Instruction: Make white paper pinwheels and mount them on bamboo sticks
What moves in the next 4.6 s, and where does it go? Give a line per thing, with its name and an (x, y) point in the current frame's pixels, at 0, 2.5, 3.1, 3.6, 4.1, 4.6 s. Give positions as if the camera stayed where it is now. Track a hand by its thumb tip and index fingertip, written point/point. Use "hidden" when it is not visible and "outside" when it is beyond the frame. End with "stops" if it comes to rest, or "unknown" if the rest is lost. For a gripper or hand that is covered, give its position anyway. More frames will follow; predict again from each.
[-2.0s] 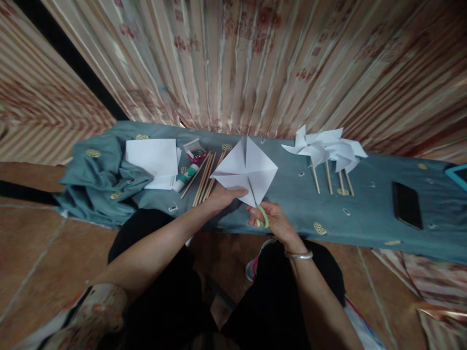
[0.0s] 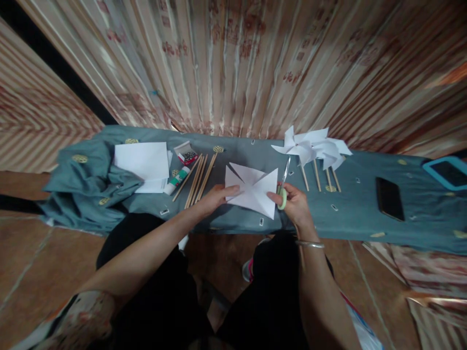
white paper square with diagonal cuts: (252, 188) (223, 160) (222, 160) (223, 160) (224, 162) (226, 164)
scissors with light green handles: (282, 188) (232, 209) stops
left hand: (240, 189)/(242, 190) (227, 176)/(219, 164) (227, 174)/(218, 161) (225, 175)/(220, 165) (226, 177)/(220, 168) (227, 180)/(224, 173)
right hand: (267, 194)/(271, 187) (225, 211)/(223, 217) (222, 213)/(224, 217) stops

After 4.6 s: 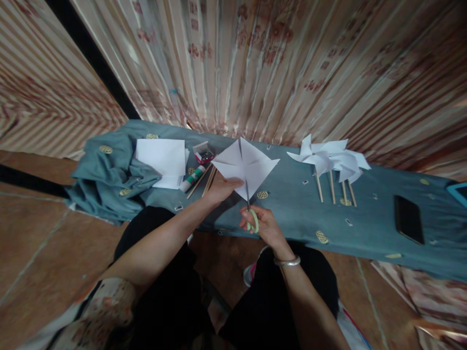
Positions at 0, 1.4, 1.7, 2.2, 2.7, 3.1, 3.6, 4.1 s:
white paper square with diagonal cuts: (244, 166) (247, 170) (247, 170) (249, 172) (250, 173) (249, 173) (249, 174) (255, 183)
scissors with light green handles: (250, 209) (252, 210) (252, 209) (253, 208) (254, 208) (254, 209) (255, 213) (292, 219)
left hand: (244, 182)/(241, 175) (247, 187)/(244, 180) (247, 188)/(244, 183) (248, 189)/(245, 183) (249, 190)/(246, 185) (249, 190)/(246, 184) (248, 190)/(246, 181) (256, 198)/(252, 187)
right hand: (240, 212)/(240, 217) (242, 210)/(242, 217) (242, 210)/(243, 216) (244, 209)/(243, 216) (244, 208)/(245, 218) (243, 208)/(246, 220) (245, 212)/(246, 220) (283, 222)/(287, 215)

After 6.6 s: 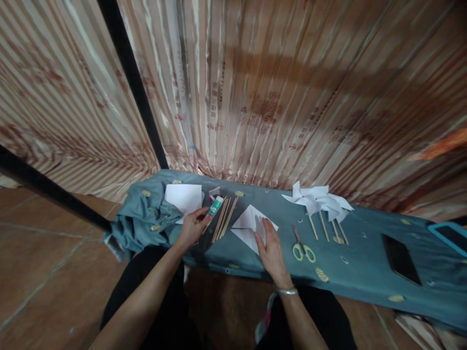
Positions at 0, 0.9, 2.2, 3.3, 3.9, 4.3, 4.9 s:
green and white glue stick: (213, 210) (253, 218) (279, 226) (266, 220) stops
left hand: (215, 217)/(215, 211) (256, 219)/(255, 215) (248, 234)/(256, 230) (255, 242)/(257, 238) stops
right hand: (256, 233)/(261, 219) (262, 226)/(257, 226) (283, 218)/(281, 224) (260, 222)/(263, 221) stops

